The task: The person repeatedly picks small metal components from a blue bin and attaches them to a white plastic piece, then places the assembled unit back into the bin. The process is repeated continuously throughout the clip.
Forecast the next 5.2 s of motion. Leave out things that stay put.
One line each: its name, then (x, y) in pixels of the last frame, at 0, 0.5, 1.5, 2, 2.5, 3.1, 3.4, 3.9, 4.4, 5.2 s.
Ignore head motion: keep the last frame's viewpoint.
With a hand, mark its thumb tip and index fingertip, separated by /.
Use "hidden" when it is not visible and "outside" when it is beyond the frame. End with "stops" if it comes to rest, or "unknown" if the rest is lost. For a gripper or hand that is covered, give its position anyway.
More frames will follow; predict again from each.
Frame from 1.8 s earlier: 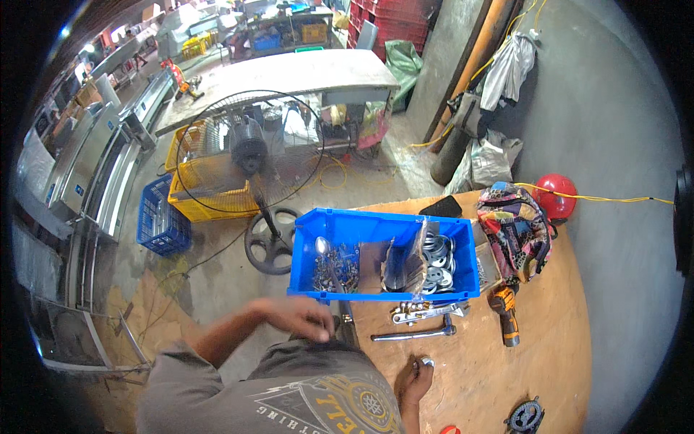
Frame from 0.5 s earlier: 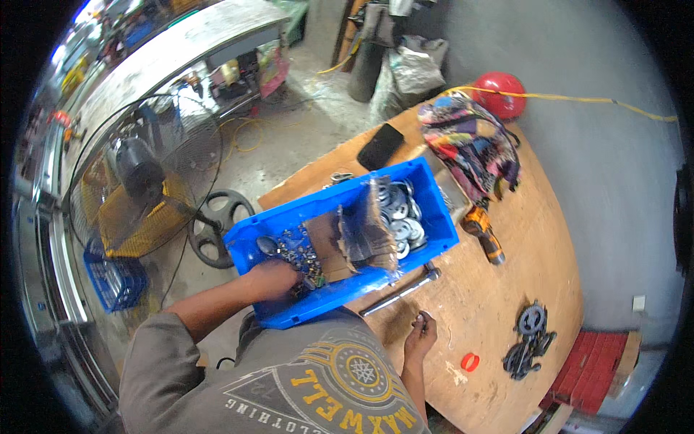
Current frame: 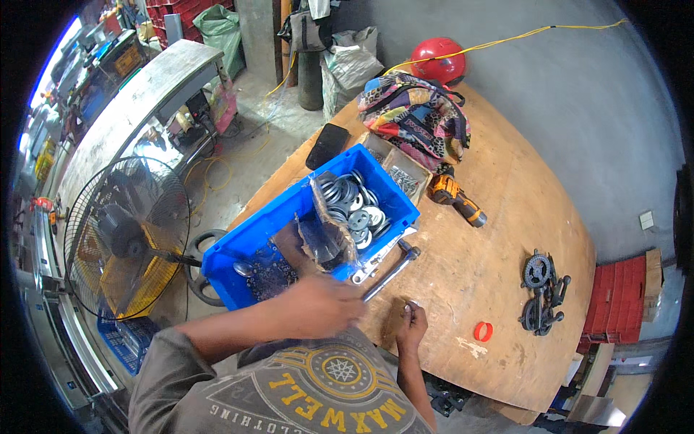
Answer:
white thread seal tape roll: (410, 306) (420, 315) (430, 306) (419, 298) (390, 266) (383, 279) (381, 284) (377, 289) (373, 294) (377, 318)
small brass fitting: hidden hidden hidden hidden (343, 295) (366, 300) (362, 308) (367, 342) (358, 304) (366, 284)
left hand: (347, 320)/(348, 309) (349, 265)/(352, 253) (276, 304)/(277, 301) (277, 305)/(279, 297) (338, 296)/(340, 289) (361, 299)/(363, 292) (365, 315)/(362, 304) (365, 348)/(364, 334) (356, 309)/(345, 297) (363, 292)/(358, 280)
right hand: (408, 308)/(407, 304) (417, 317)/(416, 312) (429, 307)/(427, 302) (418, 302)/(416, 298) (383, 287)/(377, 279) (368, 306)/(364, 291) (362, 315)/(361, 299) (375, 325)/(366, 293) (365, 319)/(377, 280) (371, 349)/(386, 286)

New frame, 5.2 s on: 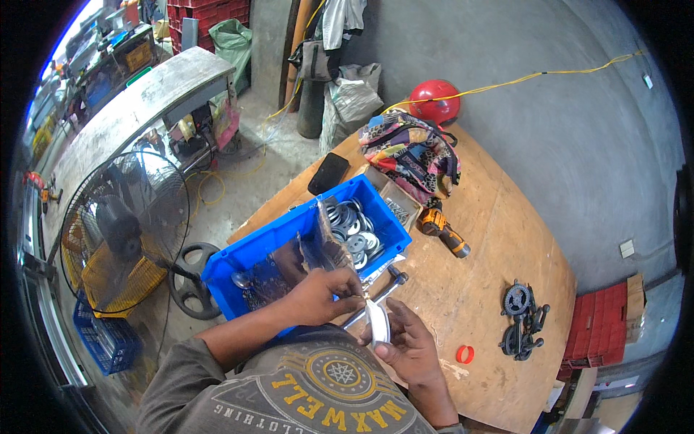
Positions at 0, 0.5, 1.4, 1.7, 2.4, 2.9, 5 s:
white thread seal tape roll: (378, 323) (378, 292) (372, 322) (388, 297) (392, 286) (366, 296) (365, 298)
small brass fitting: (364, 297) (367, 325) (363, 301) (369, 319) (367, 326) (360, 325) (356, 309)
left hand: (361, 304)/(357, 294) (362, 335)/(355, 322) (353, 310)/(357, 301) (355, 328)/(358, 321) (358, 332)/(355, 326) (350, 325)/(353, 321) (351, 315)/(349, 307)
right hand: (372, 351)/(387, 295) (391, 304)/(384, 266) (368, 339)/(389, 283) (393, 314)/(407, 263) (377, 313)/(399, 263) (368, 311)/(365, 275) (370, 301)/(365, 281)

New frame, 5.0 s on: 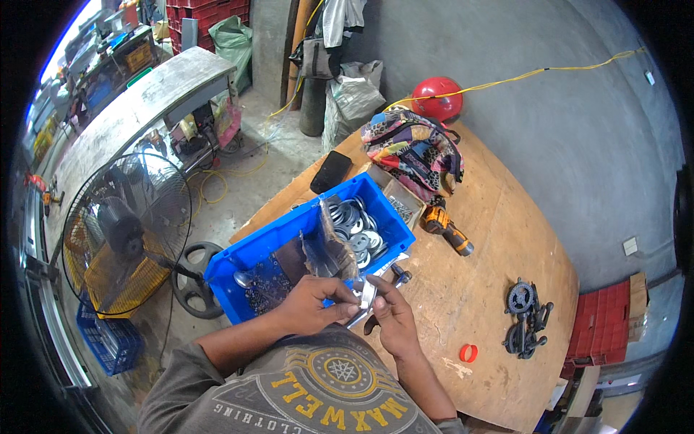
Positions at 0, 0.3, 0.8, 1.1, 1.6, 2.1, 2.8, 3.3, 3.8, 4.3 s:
white thread seal tape roll: (368, 294) (358, 294) (362, 297) (354, 313) (359, 330) (360, 315) (411, 327) (409, 323) (398, 313) (401, 318)
small brass fitting: (359, 305) (356, 281) (360, 296) (351, 311) (354, 312) (357, 313) (351, 285) hidden hidden hidden
left hand: (354, 311)/(352, 303) (349, 289)/(346, 283) (357, 308)/(356, 298) (355, 319)/(360, 298) (355, 338)/(356, 317) (359, 318)/(352, 311) (354, 291)/(351, 285) (358, 288)/(353, 281) (263, 278)/(258, 266) (271, 294)/(271, 282)
right hand: (373, 297)/(368, 277) (354, 304)/(350, 292) (365, 300)/(360, 299) (359, 316)/(356, 309) (354, 340)/(348, 323) (363, 320)/(357, 312) (409, 329)/(404, 326) (407, 325)/(404, 321) (398, 316)/(394, 314) (401, 320)/(399, 318)

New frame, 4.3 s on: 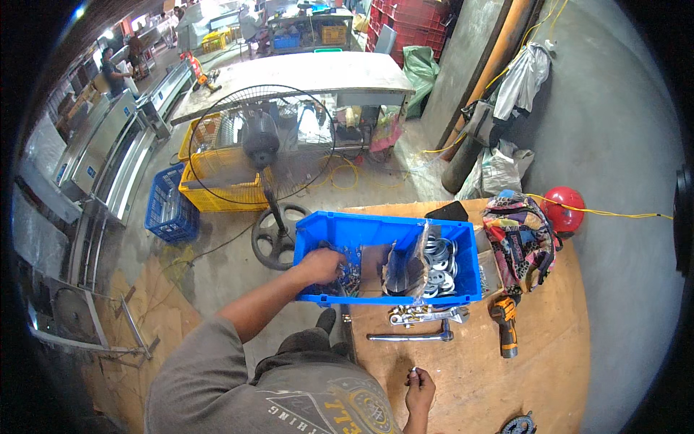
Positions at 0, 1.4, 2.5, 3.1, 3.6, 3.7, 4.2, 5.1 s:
white thread seal tape roll: (414, 371) hidden (441, 335) (445, 344) (447, 349) (448, 350) (450, 345) (429, 344)
left hand: (335, 272)/(342, 265) (344, 272)/(353, 254) (416, 358)/(424, 338) (427, 358)/(431, 350) (424, 365)/(432, 354) (421, 369)/(434, 353) (420, 369)/(441, 345) (414, 358)/(419, 350)
right hand: (413, 373)/(412, 371) (418, 345)/(421, 339) (429, 353)/(424, 344) (414, 368)/(424, 351) (411, 365)/(425, 350) (413, 365)/(427, 350) (413, 363)/(429, 347) (414, 356)/(436, 333)

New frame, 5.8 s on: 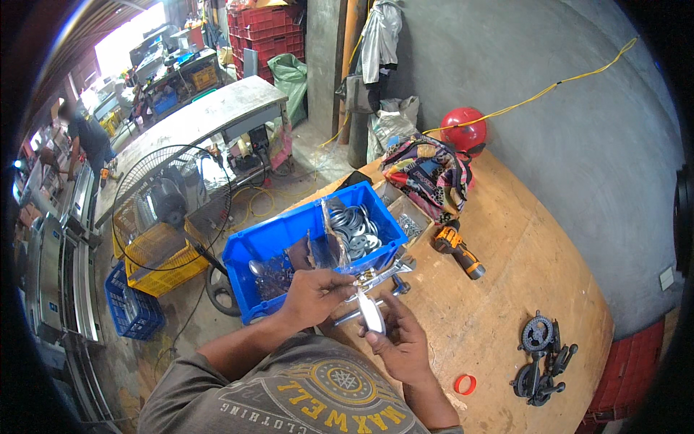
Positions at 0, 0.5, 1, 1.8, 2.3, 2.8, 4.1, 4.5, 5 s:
white thread seal tape roll: (372, 316) (378, 282) (358, 304) (378, 283) (356, 313) (381, 295) (361, 310) (374, 299) (367, 284)
small brass fitting: (358, 285) (366, 312) (356, 284) (366, 315) (352, 286) (366, 311) (354, 292) (355, 314) (351, 306)
left hand: (351, 291)/(351, 283) (361, 323)/(364, 312) (350, 293)/(350, 284) (356, 323)/(360, 312) (346, 289)/(347, 281) (357, 319)/(357, 310) (346, 298)/(347, 290) (349, 311)/(352, 304) (344, 306)/(348, 305)
right hand: (365, 334)/(382, 288) (382, 292)/(393, 255) (359, 320)/(369, 279) (376, 291)/(388, 253) (354, 329)/(369, 284) (382, 306)/(400, 258) (353, 323)/(368, 281) (379, 302)/(378, 271) (354, 314)/(349, 294)

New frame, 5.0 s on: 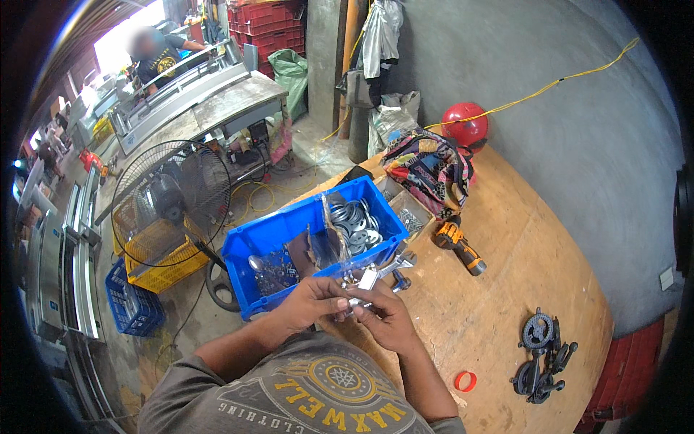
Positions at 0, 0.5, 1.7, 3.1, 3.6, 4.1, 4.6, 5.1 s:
white thread seal tape roll: (368, 280) (365, 287) hidden (395, 335) (401, 300) (381, 215) (376, 215) (354, 217)
small brass fitting: (351, 302) (347, 298) (375, 301) hidden hidden hidden hidden hidden
left hand: (345, 301)/(349, 301) (340, 297)/(347, 293) (369, 301)/(368, 298) (278, 263)/(277, 251) (289, 295)/(293, 293) (298, 289)/(303, 288) (299, 288)/(300, 290) (300, 260)/(303, 259)
right hand: (354, 310)/(349, 289) (350, 307)/(352, 293) (367, 328)/(365, 322) (394, 334)/(391, 333) (396, 303)/(394, 303) (366, 227)/(366, 223) (362, 228)/(362, 223) (336, 235)/(339, 230)

